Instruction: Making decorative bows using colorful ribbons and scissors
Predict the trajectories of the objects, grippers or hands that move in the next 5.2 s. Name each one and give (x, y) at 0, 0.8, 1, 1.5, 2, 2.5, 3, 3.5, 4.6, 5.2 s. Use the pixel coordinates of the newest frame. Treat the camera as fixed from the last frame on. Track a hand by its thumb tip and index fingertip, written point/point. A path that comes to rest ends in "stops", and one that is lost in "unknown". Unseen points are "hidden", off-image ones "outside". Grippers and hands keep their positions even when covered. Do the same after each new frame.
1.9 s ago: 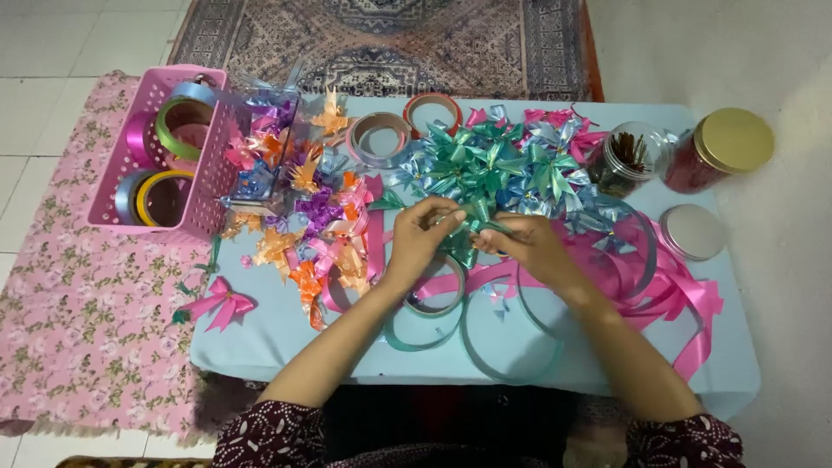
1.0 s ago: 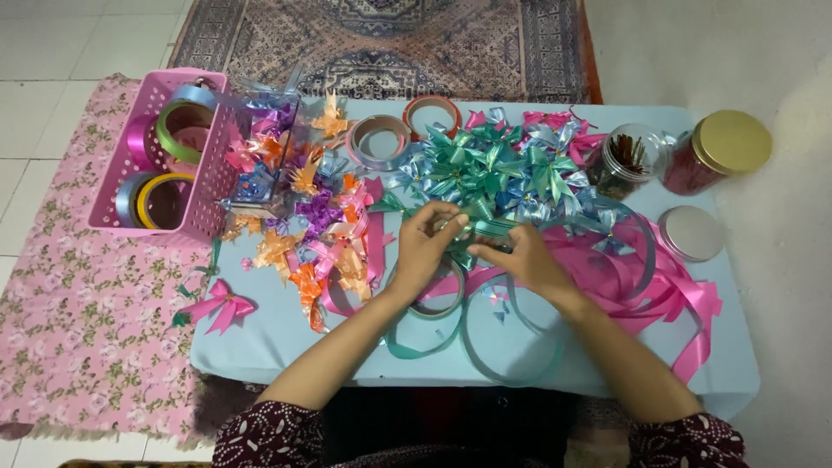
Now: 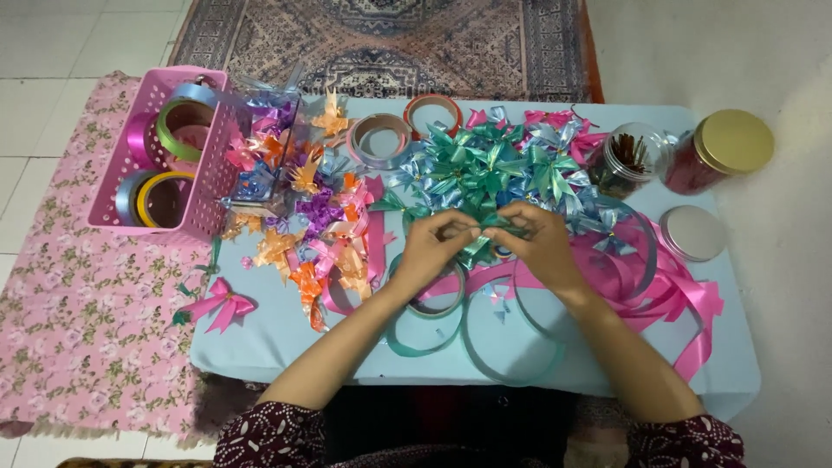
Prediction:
left hand: (478, 237)/(476, 227) (469, 229)/(467, 222) stops
right hand: (484, 236)/(493, 217) (489, 235)/(495, 205) (503, 213)/(500, 200) (643, 146)/(646, 138) (669, 125)/(664, 119) (631, 152)/(633, 146) (658, 153)/(638, 138) (658, 148)/(646, 138) (644, 147)/(640, 135) (664, 135)/(658, 128)

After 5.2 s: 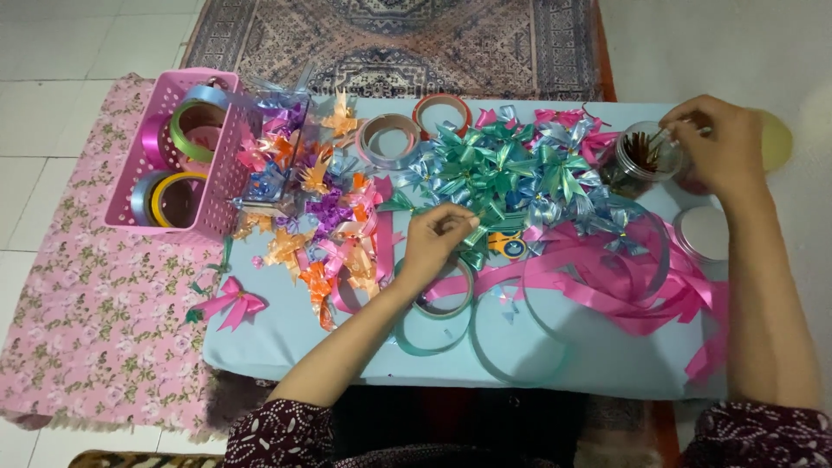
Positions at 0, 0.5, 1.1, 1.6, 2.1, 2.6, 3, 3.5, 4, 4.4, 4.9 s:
green ribbon bow: (481, 226) (479, 226) (475, 222) (471, 214) (475, 223) (478, 227) (480, 230) (474, 232) (478, 223) (486, 227) (492, 239)
gold twist tie: (659, 135) (652, 133) (603, 153) (516, 205) (489, 223) (483, 224) (487, 223) hidden hidden hidden hidden
left hand: (473, 225)/(475, 222) (472, 224)/(473, 221) (466, 221)/(467, 216) (458, 208)/(456, 203) (468, 218)/(464, 211) (472, 220)/(471, 215) (480, 227)/(476, 216) (471, 213)/(467, 206) (470, 213)/(466, 205) (477, 222)/(475, 212) (486, 240)/(487, 230)
right hand: (676, 130)/(670, 122) (656, 135)/(658, 120) (617, 152)/(634, 118) (513, 219)/(513, 195) (486, 230)/(496, 196) (488, 229)/(490, 219) (492, 222)/(493, 216) (484, 228)/(482, 224) (486, 226)/(489, 217) (489, 230)/(492, 234) (499, 239)/(493, 221)

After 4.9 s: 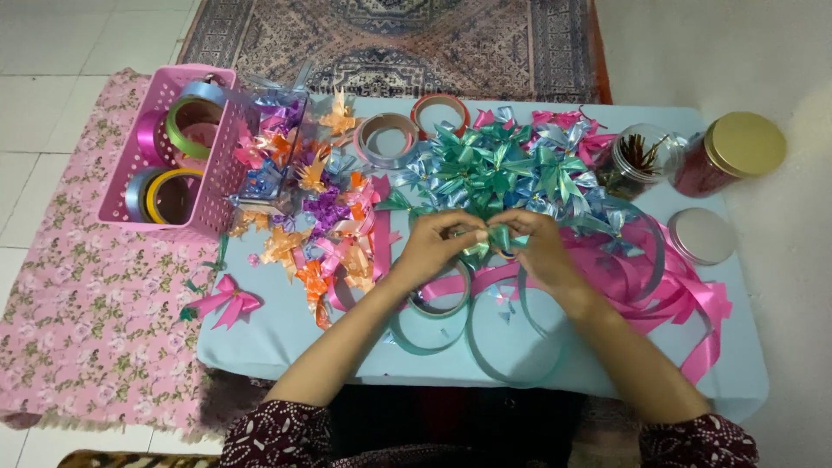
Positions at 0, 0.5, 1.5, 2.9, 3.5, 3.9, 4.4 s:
left hand: (484, 240)/(486, 230) (493, 259)/(495, 250) (472, 228)/(473, 221) (478, 241)/(478, 236) (472, 240)/(475, 237) (472, 245)/(477, 237) (474, 232)/(478, 229)
right hand: (497, 240)/(492, 221) (496, 246)/(492, 236) (494, 241)/(496, 225) (486, 239)/(482, 232) (486, 252)/(481, 234) (486, 253)/(482, 235) (486, 246)/(484, 235)

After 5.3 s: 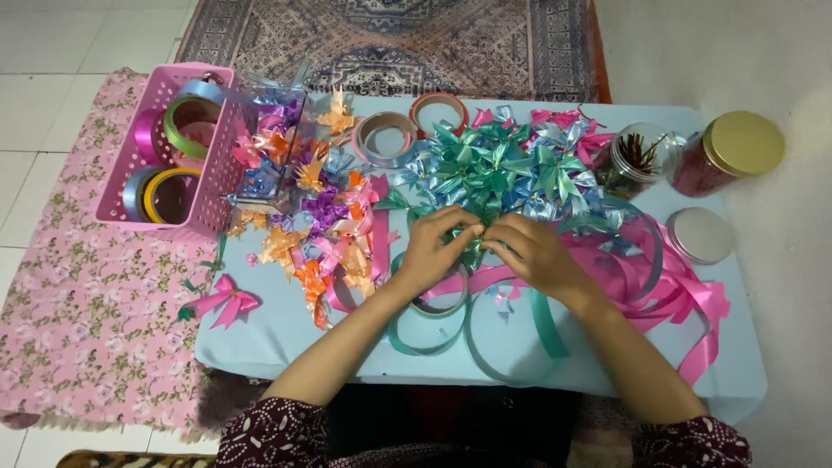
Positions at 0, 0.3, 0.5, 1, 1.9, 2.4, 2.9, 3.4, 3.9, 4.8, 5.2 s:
green ribbon bow: (477, 242) (478, 240) (477, 241) (478, 242) (477, 239) (479, 239) (494, 248) (502, 253) (504, 251) (476, 240) (474, 240)
gold twist tie: (480, 235) (486, 233) (483, 232) (481, 236) (478, 232) (480, 232) (490, 232) (493, 227) (498, 225) (479, 230) (474, 226)
left hand: (481, 229)/(483, 228) (484, 240)/(485, 227) (477, 227)/(483, 228) (480, 239)/(480, 233) (479, 233)/(477, 231) (475, 235)/(477, 233) (482, 240)/(487, 243) (491, 251)/(493, 257) (491, 244)/(496, 238) (474, 228)/(475, 223) (473, 229)/(473, 225)
right hand: (489, 243)/(486, 235) (494, 236)/(489, 226) (490, 240)/(489, 232) (489, 240)/(488, 232) (486, 235)/(487, 229) (488, 237)/(487, 235) (495, 232)/(494, 234) (493, 238)/(491, 242) (525, 260)/(490, 258) (486, 233)/(477, 234) (479, 237)/(475, 238)

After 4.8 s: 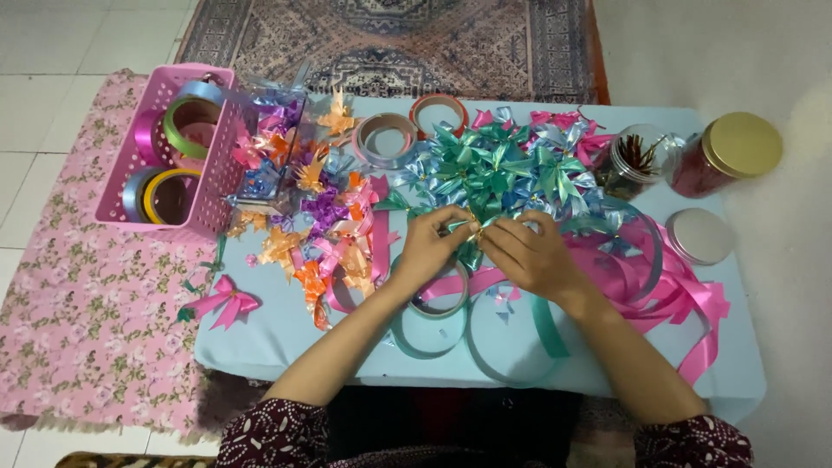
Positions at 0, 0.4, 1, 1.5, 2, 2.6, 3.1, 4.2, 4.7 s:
left hand: (474, 229)/(474, 224) (473, 230)/(473, 226) (472, 232)/(473, 228) (471, 232)/(472, 229) (474, 238)/(478, 234) (479, 235)/(477, 243) (478, 237)/(481, 232) (475, 235)/(478, 230) (480, 239)/(484, 234)

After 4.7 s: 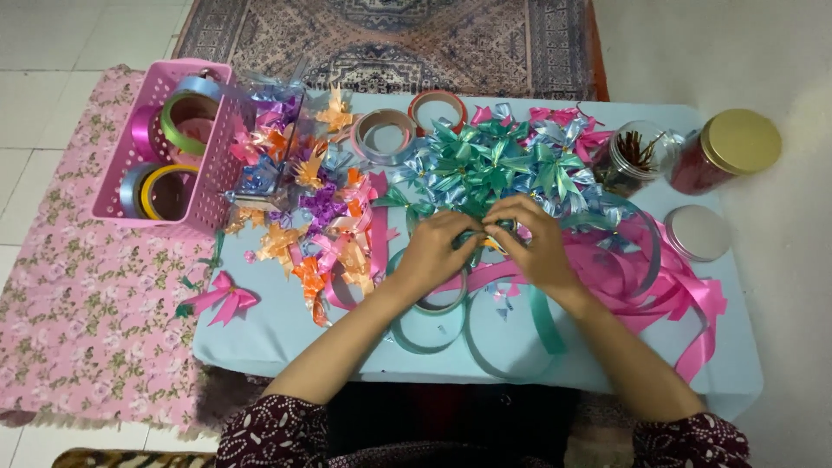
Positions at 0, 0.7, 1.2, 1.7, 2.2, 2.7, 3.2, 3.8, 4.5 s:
green ribbon bow: (481, 235) (476, 236) (480, 232) (476, 233) (484, 239) (489, 243) (501, 251) (500, 253) (478, 239)
left hand: (478, 237)/(482, 232) (468, 223)/(471, 223) (470, 219)/(475, 218) (471, 219)/(473, 213) (479, 230)/(481, 227) (480, 236)/(485, 234) (489, 242)/(491, 243) (494, 248)/(486, 256) (471, 234)/(471, 230)
right hand: (487, 227)/(484, 220) (479, 231)/(480, 234) (480, 224)/(482, 227) (471, 236)/(487, 225) (482, 231)/(482, 227) (493, 240)/(485, 228) (503, 222)/(495, 239) (494, 244)/(489, 245) (486, 235)/(485, 236)

